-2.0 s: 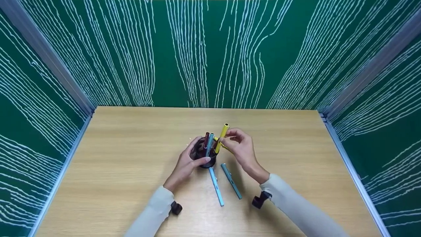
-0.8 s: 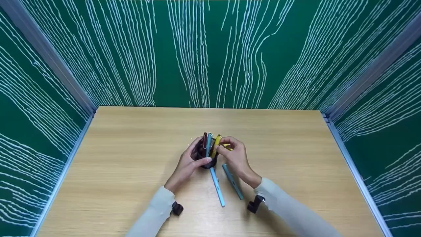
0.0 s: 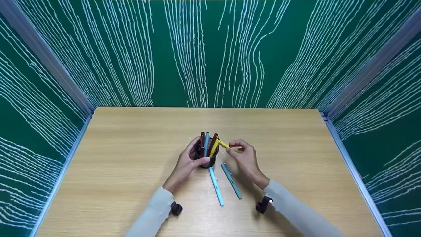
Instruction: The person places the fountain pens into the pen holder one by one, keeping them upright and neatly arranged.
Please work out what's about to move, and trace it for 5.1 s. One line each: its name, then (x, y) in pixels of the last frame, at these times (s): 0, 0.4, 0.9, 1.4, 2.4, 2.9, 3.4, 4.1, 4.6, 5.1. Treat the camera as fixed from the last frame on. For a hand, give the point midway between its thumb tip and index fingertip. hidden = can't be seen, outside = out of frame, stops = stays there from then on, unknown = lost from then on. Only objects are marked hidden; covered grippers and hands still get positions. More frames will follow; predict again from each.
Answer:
yellow fountain pen: (225, 145) (225, 145) (227, 146) (226, 146) (235, 146) (241, 145) (245, 144) (241, 145) (234, 145) (225, 144)
right hand: (236, 146) (239, 147) (235, 147) (232, 145) (243, 147) (249, 147) (253, 146) (248, 144) (242, 144) (233, 143)

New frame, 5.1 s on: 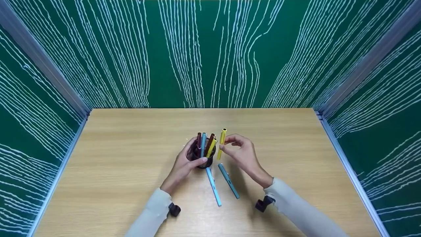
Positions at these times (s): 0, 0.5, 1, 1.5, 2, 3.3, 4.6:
yellow fountain pen: (222, 144) (218, 139) (212, 144) stops
right hand: (230, 143) (226, 139) (220, 144) (220, 143) (233, 150) (235, 172) (234, 172)

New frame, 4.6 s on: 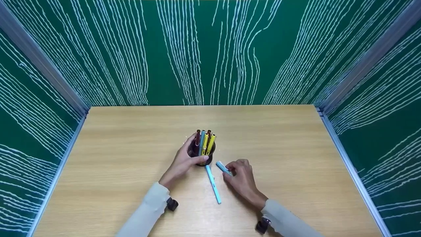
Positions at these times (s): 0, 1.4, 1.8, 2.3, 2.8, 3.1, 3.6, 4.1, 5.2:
teal fountain pen: (229, 173) (243, 156) (241, 152) (235, 147) (229, 143) (226, 142) (220, 139) (215, 138) (211, 147)
right hand: (233, 170) (248, 151) (247, 147) (242, 142) (236, 139) (233, 137) (228, 134) (224, 134) (219, 147)

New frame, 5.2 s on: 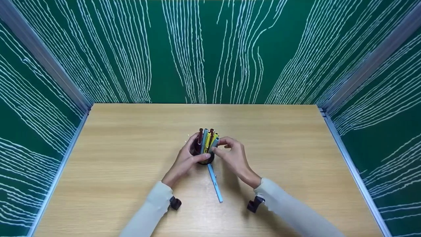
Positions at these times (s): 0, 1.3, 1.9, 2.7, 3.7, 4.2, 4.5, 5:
light blue fountain pen: (215, 183) (215, 183) (215, 183) (215, 183) (215, 179) (218, 178) (223, 176) (229, 174)
right hand: (221, 145) (230, 148) (231, 163) (227, 176) (220, 176) (223, 176) (228, 175) (234, 172)

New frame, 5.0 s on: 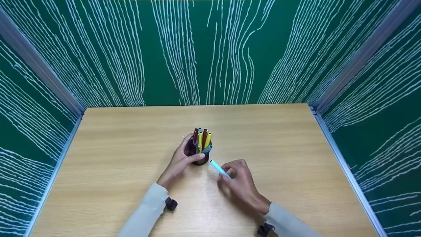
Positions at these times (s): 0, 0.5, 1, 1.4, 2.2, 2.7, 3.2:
light blue fountain pen: (224, 172) (226, 166) (225, 159) (222, 152) (216, 143) (213, 138) (212, 135)
right hand: (229, 171) (230, 164) (229, 155) (228, 150) (224, 140) (221, 136) (220, 132)

